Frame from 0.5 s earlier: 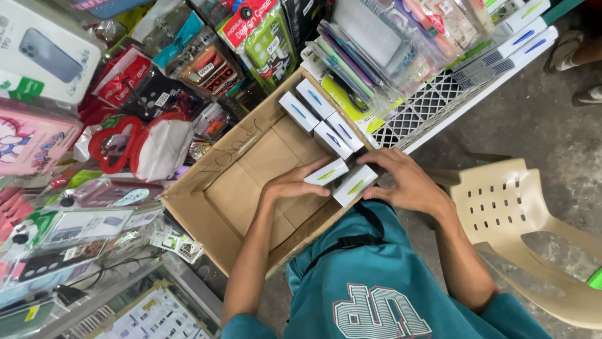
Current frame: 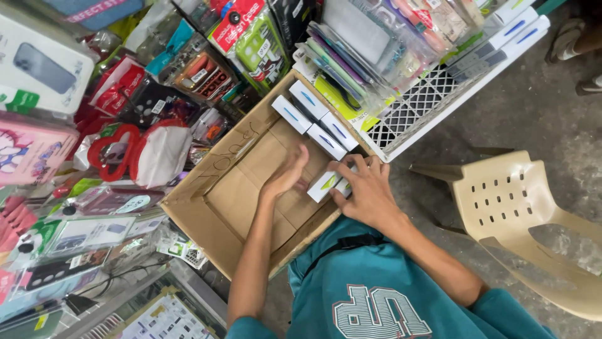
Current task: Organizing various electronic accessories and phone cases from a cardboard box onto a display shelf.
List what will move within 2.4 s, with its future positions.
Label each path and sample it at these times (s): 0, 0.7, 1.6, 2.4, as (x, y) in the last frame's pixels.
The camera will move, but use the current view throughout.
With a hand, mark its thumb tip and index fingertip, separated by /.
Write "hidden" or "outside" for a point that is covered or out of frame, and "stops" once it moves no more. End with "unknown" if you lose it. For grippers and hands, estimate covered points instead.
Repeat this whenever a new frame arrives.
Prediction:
white box with green mark: (324, 186) (326, 185) (381, 143) (353, 154)
white box with green mark: (343, 187) hidden (352, 184) (357, 174)
left hand: (309, 149)/(304, 146) (353, 135)/(289, 112) (347, 135)/(287, 104) (328, 156)/(340, 158)
right hand: (333, 194)/(329, 169) (318, 206)/(334, 167) (366, 172)/(381, 127) (339, 182)/(351, 131)

